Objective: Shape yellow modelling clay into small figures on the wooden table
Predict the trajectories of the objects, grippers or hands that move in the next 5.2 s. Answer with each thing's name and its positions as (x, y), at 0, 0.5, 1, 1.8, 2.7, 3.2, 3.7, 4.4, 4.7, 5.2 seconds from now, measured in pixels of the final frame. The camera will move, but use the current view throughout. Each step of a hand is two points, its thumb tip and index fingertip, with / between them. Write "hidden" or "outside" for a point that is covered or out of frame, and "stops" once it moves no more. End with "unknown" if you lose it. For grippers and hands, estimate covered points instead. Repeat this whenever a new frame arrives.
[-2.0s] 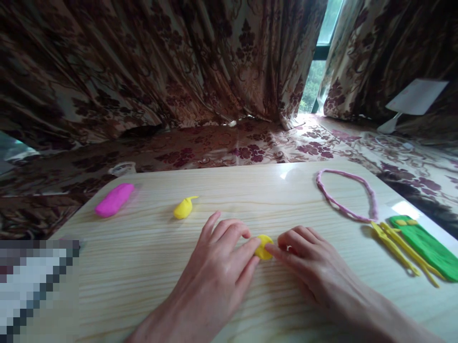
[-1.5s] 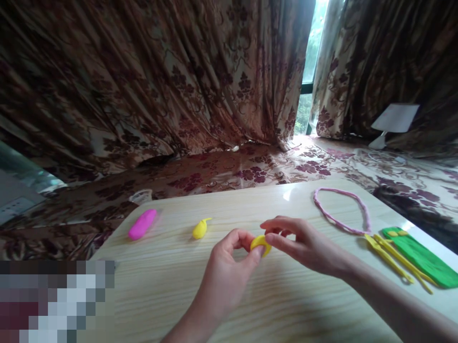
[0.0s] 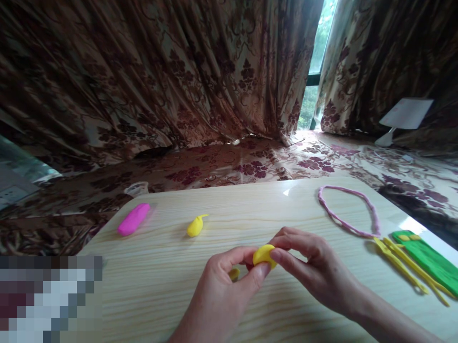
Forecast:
yellow clay disc: (266, 256) (266, 261) (267, 258) (267, 264) (265, 259) (267, 271) (267, 258) (268, 270) (267, 262) (264, 260)
left hand: (269, 264)/(274, 259) (268, 260)/(278, 255) (269, 261)/(275, 253) (273, 268)/(276, 280) (273, 265)/(284, 259) (274, 272)/(283, 283) (271, 264)/(281, 254) (275, 269)/(281, 285) (273, 265)/(283, 268) (271, 270)/(278, 265)
right hand: (274, 251)/(270, 266) (276, 253)/(266, 259) (276, 254)/(269, 260) (274, 262)/(260, 260) (275, 256)/(262, 261) (271, 268)/(262, 269) (274, 255)/(268, 258) (271, 264)/(267, 271) (274, 259)/(268, 265) (275, 253)/(269, 263)

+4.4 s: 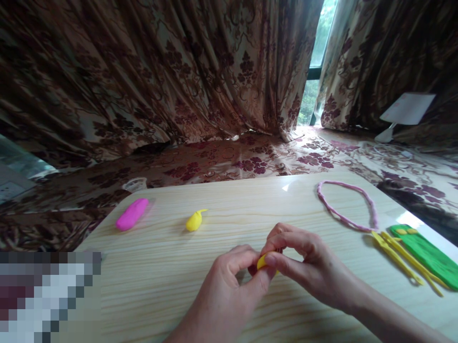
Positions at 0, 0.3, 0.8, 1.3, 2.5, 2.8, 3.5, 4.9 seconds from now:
yellow clay disc: (266, 263) (265, 255) (261, 253) (264, 259) (268, 259) (263, 251) (261, 276) (261, 276)
left hand: (273, 262)/(279, 277) (271, 258)/(280, 261) (269, 262)/(276, 258) (269, 259)/(283, 268) (268, 258)/(282, 264) (267, 252)/(274, 243) (219, 221)/(228, 215) (256, 251)/(269, 268)
right hand: (268, 257)/(265, 263) (271, 252)/(266, 258) (272, 246)/(267, 256) (274, 249)/(267, 258) (274, 246)/(266, 258) (272, 247)/(268, 251) (272, 239)/(265, 238) (255, 185)/(244, 175)

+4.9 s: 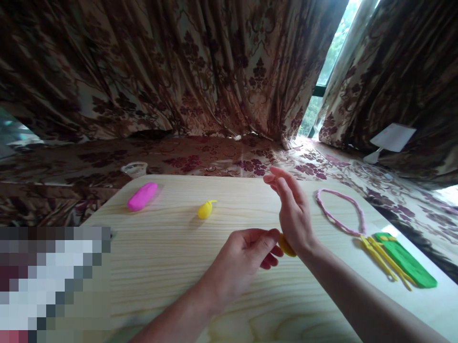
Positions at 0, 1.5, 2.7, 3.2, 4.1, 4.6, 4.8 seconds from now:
short yellow clay roll: hidden (261, 225) hidden (274, 239) stops
left hand: (279, 234)/(287, 250) (267, 210)/(284, 211) (255, 201)/(286, 202) (293, 231)/(296, 228) (289, 232)/(295, 241) (288, 234)/(296, 246) (289, 233)/(299, 241)
right hand: (282, 180)/(270, 171) (273, 218)/(268, 219) (260, 251)/(254, 209) (308, 212)/(288, 196) (299, 225)/(276, 225) (298, 225)/(276, 216) (295, 233)/(274, 219)

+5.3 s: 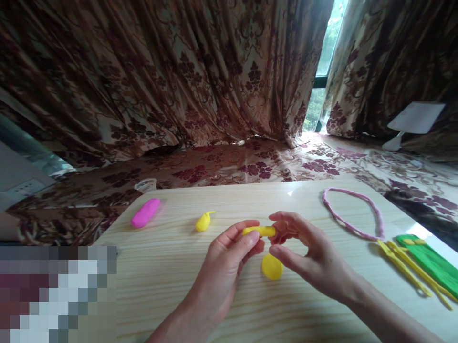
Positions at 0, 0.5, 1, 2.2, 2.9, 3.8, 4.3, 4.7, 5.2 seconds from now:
short yellow clay roll: (259, 232) (266, 234) (266, 236) (269, 244) (270, 242) (273, 247) (273, 247) (274, 245) (269, 239)
left hand: (258, 232)/(260, 224) (265, 243)/(265, 227) (267, 244)/(270, 229) (267, 242)/(275, 233) (264, 237)/(265, 261) (264, 237)/(265, 268) (260, 237)/(264, 271) (259, 236)/(263, 268) (261, 235)/(260, 262)
right hand: (276, 246)/(274, 219) (277, 241)/(272, 230) (277, 242)/(270, 233) (275, 252)/(261, 236) (277, 251)/(266, 237) (272, 258)/(263, 240) (271, 257)/(262, 247) (272, 255)/(264, 246) (276, 251)/(267, 232)

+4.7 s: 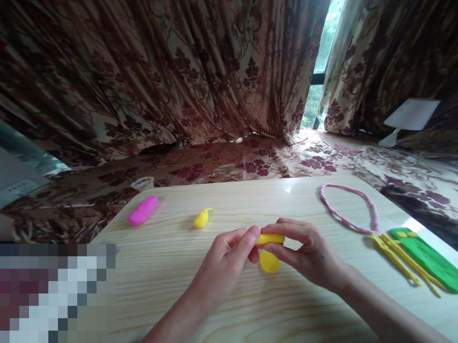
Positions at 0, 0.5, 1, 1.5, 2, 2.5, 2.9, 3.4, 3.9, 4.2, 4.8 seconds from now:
short yellow clay roll: (270, 239) (265, 234) (259, 233) (263, 229) (265, 229) (267, 229) (268, 230) (270, 250) (267, 255) stops
left hand: (255, 231)/(259, 262) (257, 230)/(257, 256) (262, 236)/(264, 226) (257, 238)/(262, 224) (258, 236)/(262, 225) (258, 236)/(262, 228) (263, 242)/(270, 232) (265, 269)/(268, 253) (265, 275)/(268, 255) (265, 274)/(267, 256) (266, 271)/(267, 255)
right hand: (268, 249)/(260, 240) (272, 245)/(263, 227) (274, 239)/(263, 230) (275, 232)/(268, 228) (277, 228)/(269, 226) (276, 230)/(269, 222) (276, 233)/(268, 220) (276, 252)/(267, 248) (273, 261)/(261, 258) stops

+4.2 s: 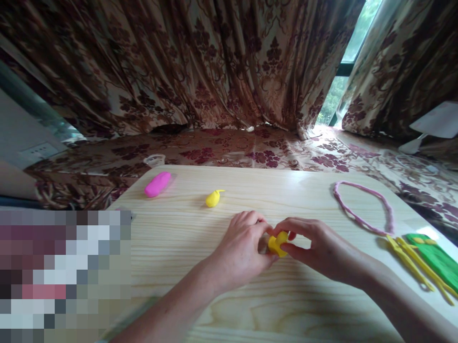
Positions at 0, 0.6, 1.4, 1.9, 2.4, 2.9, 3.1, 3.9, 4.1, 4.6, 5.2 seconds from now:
yellow clay disc: (278, 247) (278, 247) (278, 247) (278, 246) (277, 246) (278, 245) (278, 246) (278, 245) (278, 243) (280, 221) (284, 222)
short yellow clay roll: (280, 239) (280, 239) (282, 238) (281, 237) (281, 237) (282, 237) (281, 237) (282, 238) (284, 235) (284, 218) (295, 241)
left hand: (275, 255)/(279, 239) (277, 253)/(279, 238) (279, 244)/(280, 241) (281, 243)/(279, 243) (279, 243)/(279, 242) (278, 243)/(276, 241) (278, 243)/(276, 242) (274, 241)/(282, 235) (271, 232)/(280, 225) (280, 218)/(285, 222) (286, 223)/(293, 218)
right hand: (285, 245)/(275, 242) (285, 246)/(273, 242) (289, 244)/(288, 247) (289, 244)/(291, 249) (290, 244)/(291, 247) (291, 246)/(290, 248) (292, 248)/(291, 248) (291, 247)/(282, 243) (290, 242)/(284, 240) (296, 218)/(287, 205) (296, 220)/(287, 221)

